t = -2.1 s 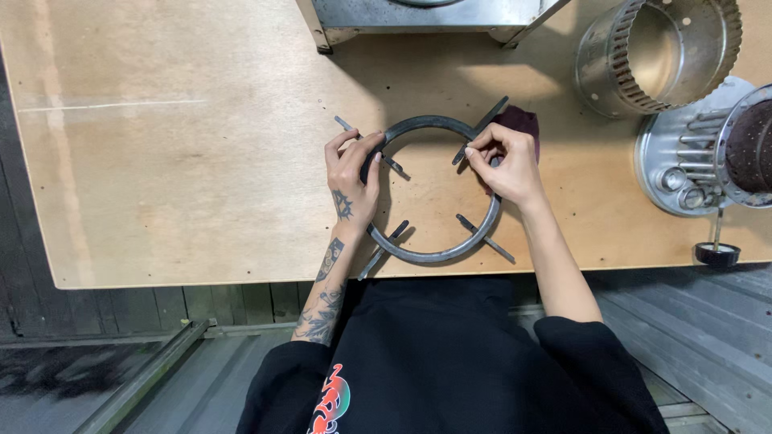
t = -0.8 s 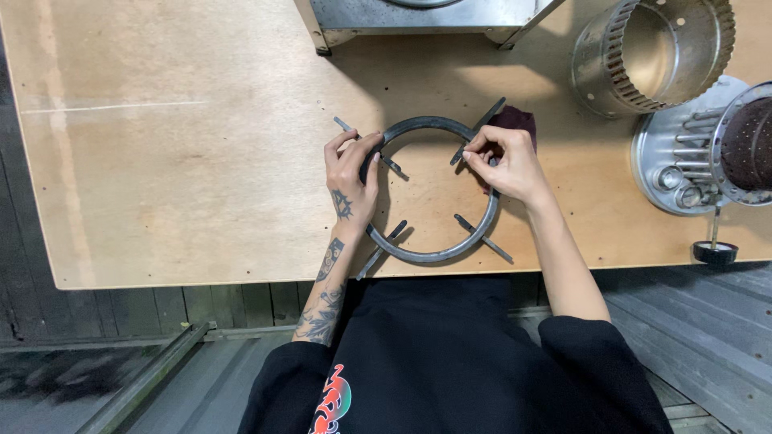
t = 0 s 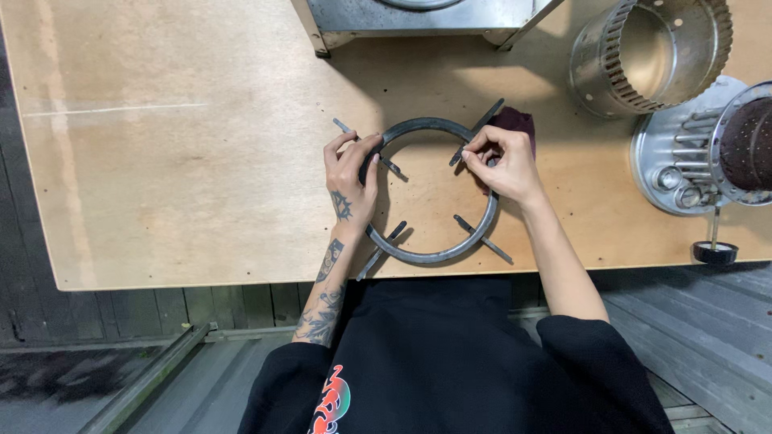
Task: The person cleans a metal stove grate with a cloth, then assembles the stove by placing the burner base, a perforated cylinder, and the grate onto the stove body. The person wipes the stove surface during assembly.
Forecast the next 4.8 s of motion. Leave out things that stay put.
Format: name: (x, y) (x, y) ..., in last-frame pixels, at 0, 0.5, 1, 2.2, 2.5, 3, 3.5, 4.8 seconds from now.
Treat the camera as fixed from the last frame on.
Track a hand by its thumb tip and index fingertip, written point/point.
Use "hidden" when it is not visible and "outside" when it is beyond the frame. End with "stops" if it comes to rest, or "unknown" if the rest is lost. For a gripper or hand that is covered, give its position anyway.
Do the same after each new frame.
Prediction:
round metal stove grate: (428, 190) (428, 190) (428, 190) (428, 190) (428, 190) (428, 190) (428, 190) (280, 161)
maroon cloth: (514, 124) (514, 124) (514, 124) (452, 168) (468, 172) (383, 168) (454, 159) (358, 144)
small black abrasive scrap: (462, 152) (458, 161) (462, 162) (566, 118) stops
left hand: (373, 154)/(377, 138) (373, 153)/(378, 137) (375, 154)/(378, 138) (372, 154)/(374, 138) (369, 156)/(373, 140) (357, 157)/(364, 136) (360, 160)/(369, 141) (206, 128)/(202, 102)
right hand: (464, 154)/(470, 155) (461, 163)/(467, 158) (463, 161)/(468, 161) (447, 189)/(440, 165) (467, 182)/(464, 155) (402, 185)/(384, 156) (473, 163)/(465, 142) (357, 155)/(356, 150)

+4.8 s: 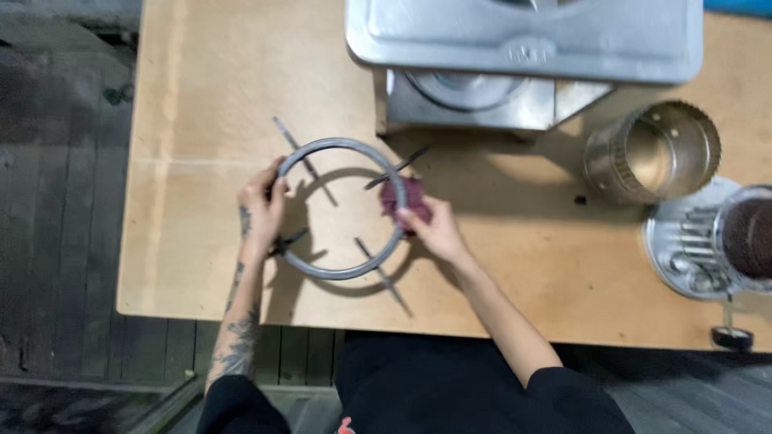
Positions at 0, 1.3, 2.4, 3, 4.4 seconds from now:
round metal stove grate: (338, 209) (273, 168) (269, 170) stops
maroon cloth: (404, 200) (415, 157) (438, 221) (441, 253) (533, 245)
left hand: (280, 177)/(280, 157) (231, 169)/(227, 149) (298, 204)/(296, 190) (377, 225)/(377, 215) (534, 288)/(528, 244)
right hand: (401, 209)/(399, 205) (416, 173)/(409, 152) (447, 244)/(444, 220) (443, 278)/(442, 255) (555, 263)/(572, 238)

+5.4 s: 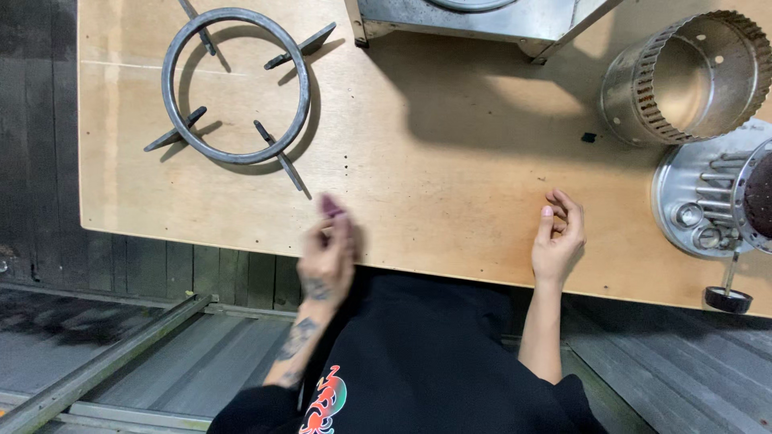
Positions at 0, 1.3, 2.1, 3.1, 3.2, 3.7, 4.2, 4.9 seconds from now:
maroon cloth: (332, 211) (401, 121) (204, 245) (236, 228) (198, 243) (329, 170) (313, 188) (445, 189)
left hand: (349, 231)/(341, 210) (410, 139)/(402, 117) (223, 252)/(209, 236) (253, 242)/(237, 225) (212, 246)/(198, 236) (308, 185)/(302, 155) (270, 152)/(267, 135) (248, 103)/(237, 107)
right hand: (548, 207)/(556, 193) (549, 209)/(548, 202) (549, 205)/(545, 197) (527, 202)/(523, 197) (501, 194)/(495, 190) (347, 175)/(337, 158) (317, 217)/(313, 203) (476, 176)/(479, 164)

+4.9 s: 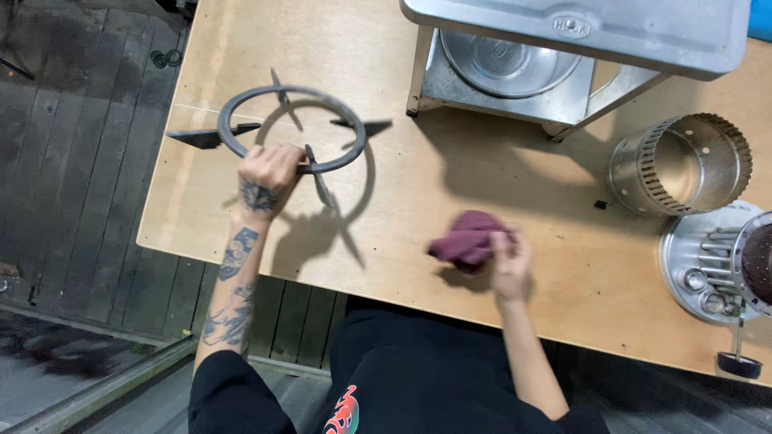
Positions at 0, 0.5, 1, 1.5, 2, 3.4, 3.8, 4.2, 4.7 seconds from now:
round metal stove grate: (292, 129) (390, 183) (461, 201) (455, 198) (458, 203) (465, 203) stops
maroon cloth: (468, 240) (544, 253) (574, 271) (580, 253) (614, 248) (477, 218) (393, 209) (413, 231) (404, 227)
left hand: (309, 150)/(300, 152) (348, 180)/(339, 165) (420, 178)/(429, 181) (428, 170)/(430, 174) (422, 173)/(416, 161) (442, 214)/(440, 194) (399, 212)/(393, 200) (415, 253)/(418, 235) (422, 257)/(402, 252)
right hand: (497, 231)/(499, 221) (585, 251)/(576, 250) (617, 273)/(607, 270) (605, 271)/(610, 256) (606, 252)/(645, 233) (483, 226)/(495, 204) (491, 231)/(495, 213) (492, 231)/(490, 219) (498, 230)/(494, 223)

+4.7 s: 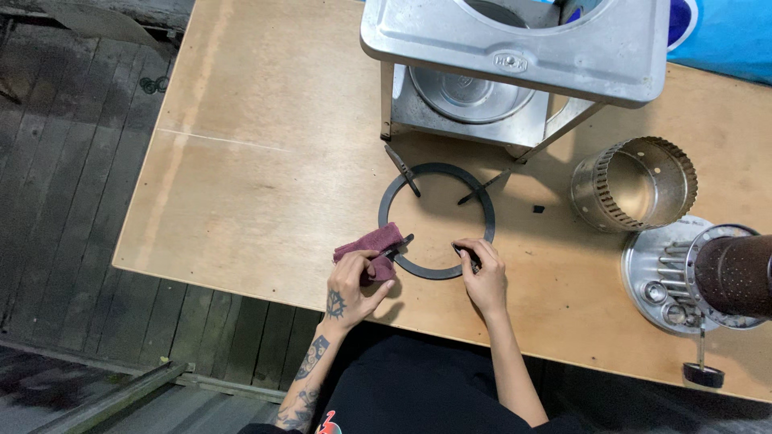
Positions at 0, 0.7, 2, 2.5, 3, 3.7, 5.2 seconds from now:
round metal stove grate: (437, 221) (437, 221) (437, 221) (441, 235) (458, 232) (455, 230) (450, 236)
maroon cloth: (373, 250) (385, 242) (504, 185) (492, 216) (526, 239) (508, 263) (500, 225)
left hand: (390, 279)/(370, 275) (383, 263)/(379, 247) (405, 201)/(397, 190) (407, 201)/(395, 197) (409, 214)/(413, 212) (405, 238)/(410, 235) (460, 220)/(463, 212)
right hand: (462, 251)/(459, 245) (461, 250)/(458, 245) (503, 202)/(509, 177) (483, 217)/(507, 203) (518, 237)/(530, 223) (501, 271)/(503, 266) (510, 229)/(499, 217)

